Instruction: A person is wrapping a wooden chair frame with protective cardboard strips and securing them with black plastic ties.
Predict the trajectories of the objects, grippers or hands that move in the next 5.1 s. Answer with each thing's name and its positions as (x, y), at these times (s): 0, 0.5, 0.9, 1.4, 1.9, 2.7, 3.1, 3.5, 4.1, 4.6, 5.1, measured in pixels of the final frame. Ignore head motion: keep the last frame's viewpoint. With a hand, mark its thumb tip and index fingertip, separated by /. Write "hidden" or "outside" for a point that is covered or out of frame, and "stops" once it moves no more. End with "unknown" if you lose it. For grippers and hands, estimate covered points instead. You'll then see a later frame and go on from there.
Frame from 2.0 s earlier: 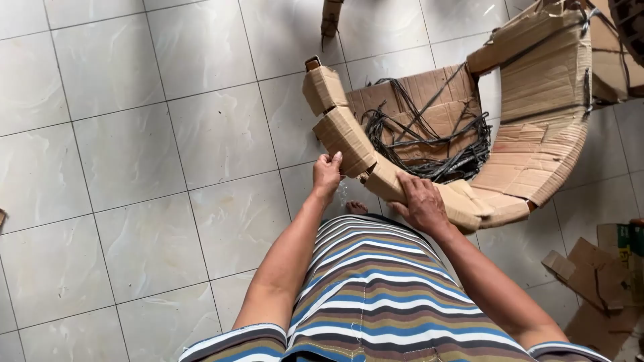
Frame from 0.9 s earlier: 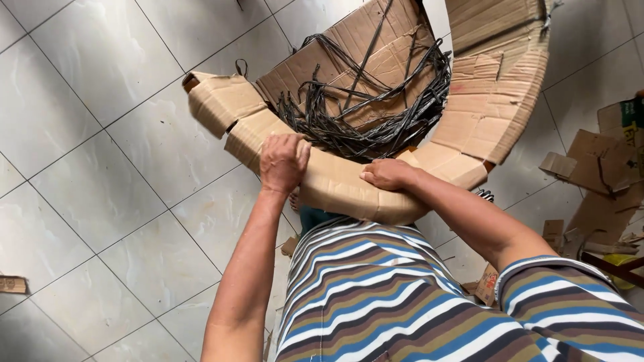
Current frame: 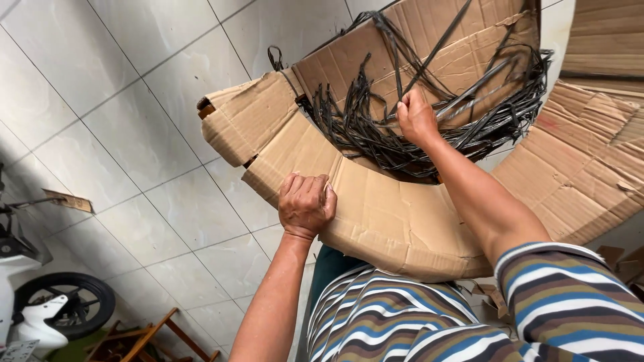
black plastic tie: (413, 85) (355, 178) (318, 240) (285, 243) (311, 280) (554, 309) outside outside outside outside outside
left hand: (327, 186)/(327, 178) (331, 194)/(327, 182) (303, 222)/(318, 227) (149, 208)/(170, 211) (139, 219)/(158, 220) (404, 267)/(412, 264) outside outside outside outside outside
right hand: (400, 103)/(404, 105) (367, 188)/(362, 177) (338, 254)/(334, 248) (429, 274)/(424, 273) (494, 337)/(483, 339) outside/(636, 340) outside outside outside outside outside

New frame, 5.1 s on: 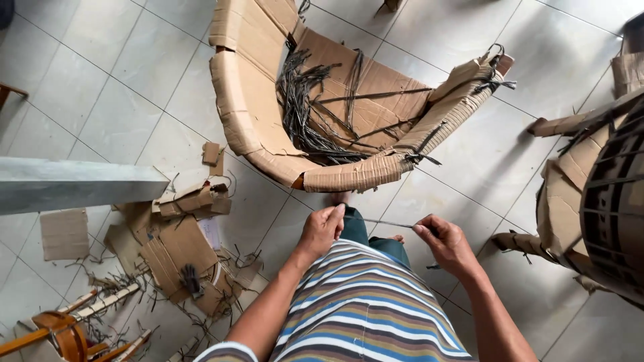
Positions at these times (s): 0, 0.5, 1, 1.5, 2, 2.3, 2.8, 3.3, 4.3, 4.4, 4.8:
black plastic tie: (390, 223) (326, 201) (237, 173) (218, 145) (144, 119) (183, 82) (285, 46) (279, 51) outside outside outside
left hand: (342, 206)/(341, 232) (288, 180)/(291, 186) (198, 160)/(203, 182) (179, 161)/(183, 166) (105, 112)/(111, 134) (126, 88)/(131, 104) (166, 70)/(167, 78) (245, 42)/(249, 46) outside outside outside
right hand: (417, 228)/(415, 232) (359, 213)/(358, 218) (264, 176)/(264, 173) (241, 136)/(239, 135) (163, 120)/(164, 117) (202, 86)/(204, 85) (289, 54)/(294, 56) (283, 55)/(283, 58) (238, 0)/(243, 10) outside/(226, 3) outside

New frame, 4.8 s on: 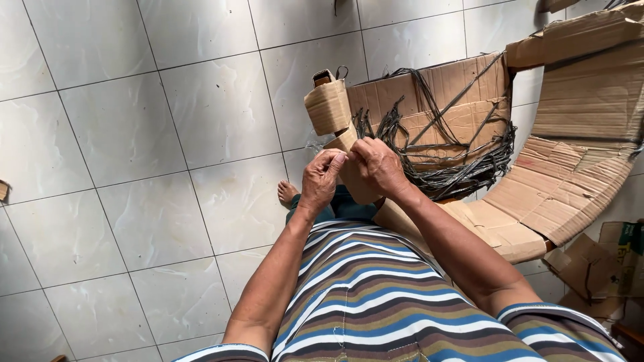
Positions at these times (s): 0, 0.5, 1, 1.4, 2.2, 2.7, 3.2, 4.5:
black plastic tie: (347, 154) (353, 152) (357, 151) (355, 148) (353, 143) (346, 142) (351, 155) (362, 138)
left hand: (343, 152)/(348, 157) (350, 148)/(355, 146) (356, 155)/(361, 155) (350, 150)/(357, 152) (356, 146)/(355, 146) (346, 133)/(344, 132) (338, 141)/(336, 130) (361, 148)/(360, 148)
right hand: (350, 156)/(357, 157) (355, 159)/(355, 164) (368, 141)/(361, 130) (361, 143)/(357, 140) (366, 159)/(356, 136) (353, 155)/(350, 152) (358, 159)/(351, 162) (373, 125)/(364, 124)

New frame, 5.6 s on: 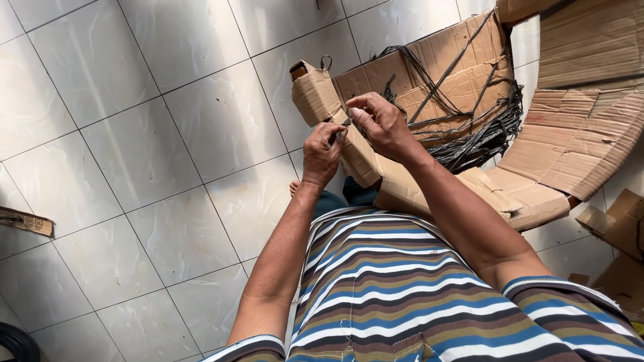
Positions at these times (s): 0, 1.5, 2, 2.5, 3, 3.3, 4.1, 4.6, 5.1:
black plastic tie: (344, 125) (328, 121) (335, 120) (333, 128) (336, 126) (337, 126) (348, 120) (332, 121) (328, 119)
left hand: (343, 128)/(345, 129) (333, 130)/(319, 109) (334, 115)/(334, 118) (331, 138)/(321, 115) (326, 130)/(328, 124) (333, 140)/(325, 143) (335, 120)/(341, 127) (340, 124)/(342, 124) (333, 118)/(326, 114)
right hand: (353, 111)/(348, 106) (338, 124)/(334, 122) (343, 116)/(339, 115) (340, 132)/(334, 122) (349, 107)/(347, 116) (350, 102)/(352, 119) (362, 111)/(366, 117) (345, 112)/(337, 109) (340, 125)/(337, 121)

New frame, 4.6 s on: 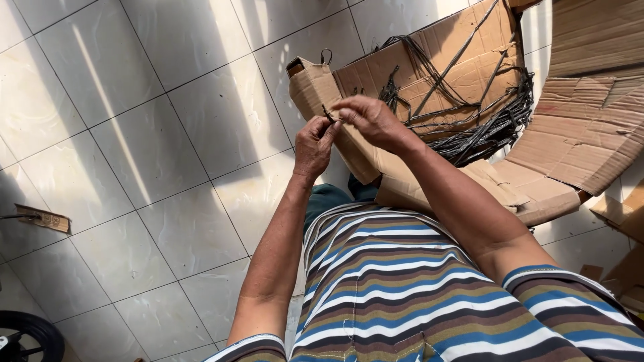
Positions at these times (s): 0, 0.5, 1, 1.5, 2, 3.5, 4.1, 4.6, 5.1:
left hand: (338, 121)/(340, 121) (332, 115)/(325, 111) (333, 129)/(315, 104) (328, 131)/(320, 104) (330, 130)/(330, 128) (332, 97)/(295, 88) (326, 95)/(300, 97) stops
right hand: (342, 110)/(334, 107) (338, 123)/(335, 118) (336, 118)/(334, 115) (337, 124)/(337, 125) (337, 123)/(337, 126) (369, 148)/(359, 139) (420, 132)/(416, 128) (409, 114)/(414, 113) (420, 130)/(418, 122)

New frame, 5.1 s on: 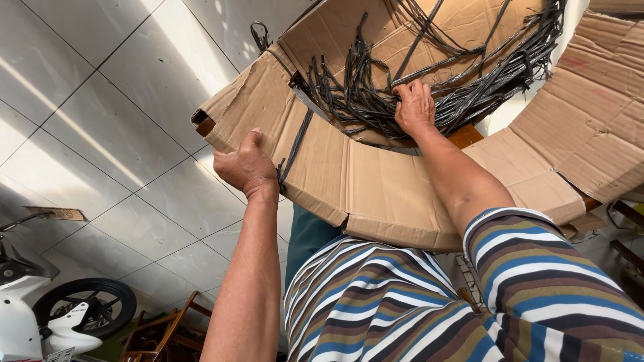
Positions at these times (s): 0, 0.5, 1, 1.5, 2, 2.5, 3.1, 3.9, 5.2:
black plastic tie: hidden (398, 93) (476, 132) (441, 294) (379, 325) (489, 278) (508, 292) (483, 137) (424, 146)
left hand: (265, 133)/(231, 136) (262, 133)/(230, 136) (262, 131)/(229, 131) (404, 315)/(401, 246) (229, 285)/(250, 282) (282, 307)/(292, 294) (433, 276)/(431, 271) (384, 239)/(390, 228) (394, 208)/(401, 200)
right hand: (400, 106)/(397, 95) (388, 108)/(391, 107) (483, 132)/(480, 129) (497, 310)/(489, 303) (495, 361)/(479, 359) outside (504, 306)/(489, 303) (446, 146)/(442, 145) (432, 152)/(427, 158)

